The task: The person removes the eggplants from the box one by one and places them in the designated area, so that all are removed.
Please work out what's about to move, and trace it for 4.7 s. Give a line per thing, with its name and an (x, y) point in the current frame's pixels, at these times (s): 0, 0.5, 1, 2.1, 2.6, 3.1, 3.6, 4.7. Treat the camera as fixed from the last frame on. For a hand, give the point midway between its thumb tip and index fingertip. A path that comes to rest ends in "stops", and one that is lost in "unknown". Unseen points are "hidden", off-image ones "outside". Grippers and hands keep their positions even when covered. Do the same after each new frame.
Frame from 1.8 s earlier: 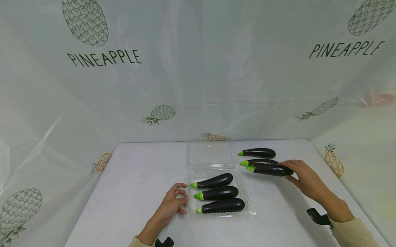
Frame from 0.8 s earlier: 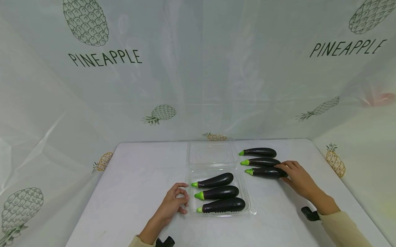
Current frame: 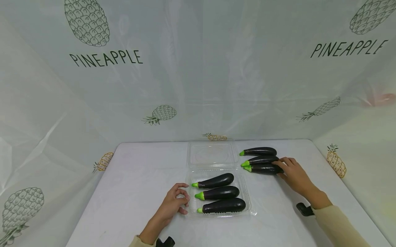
dark purple eggplant: (223, 206) (223, 206) (223, 206) (223, 206) (223, 206) (223, 207) (221, 206) (234, 190)
right hand: (280, 171) (277, 168) (276, 171) (243, 196) (239, 209) (238, 209) (237, 208) (251, 190)

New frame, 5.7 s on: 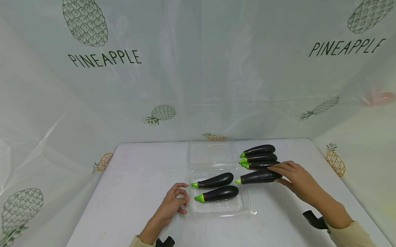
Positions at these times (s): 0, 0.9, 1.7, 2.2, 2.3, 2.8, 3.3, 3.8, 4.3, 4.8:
dark purple eggplant: (259, 177) (269, 176) stops
right hand: (276, 178) (286, 179) (284, 178) (282, 176) (282, 176) (275, 177) (254, 182) (236, 189) (229, 194) (228, 197)

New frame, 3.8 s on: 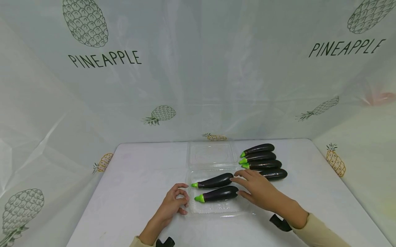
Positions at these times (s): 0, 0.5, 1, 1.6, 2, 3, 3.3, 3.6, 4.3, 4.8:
dark purple eggplant: (218, 194) (218, 194) (217, 195) (219, 200) (220, 196) (246, 183) (255, 181) (263, 182) (274, 183) (276, 186)
right hand: (236, 189) (229, 194) (228, 198) (228, 201) (231, 196) (260, 185) (269, 185) (278, 186) (290, 187) (292, 190)

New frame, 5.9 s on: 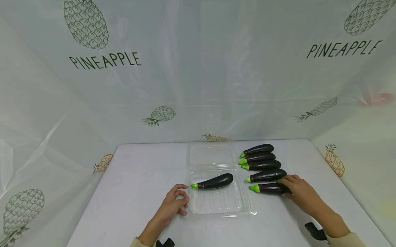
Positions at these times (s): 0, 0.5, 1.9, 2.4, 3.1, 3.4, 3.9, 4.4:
right hand: (284, 193) (284, 188) (273, 183) (257, 183) (241, 184) (234, 185) (226, 188) (223, 188)

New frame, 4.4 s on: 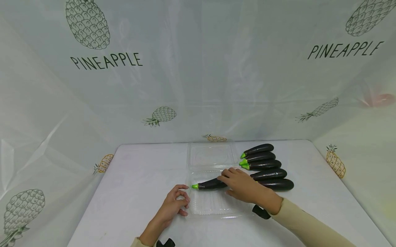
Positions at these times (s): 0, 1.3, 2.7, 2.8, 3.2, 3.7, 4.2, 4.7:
dark purple eggplant: (214, 184) (215, 188) (251, 179) (256, 179) (266, 182) (276, 188) (277, 196) (274, 198)
right hand: (224, 189) (225, 192) (266, 183) (269, 184) (281, 188) (292, 195) (293, 202) (289, 204)

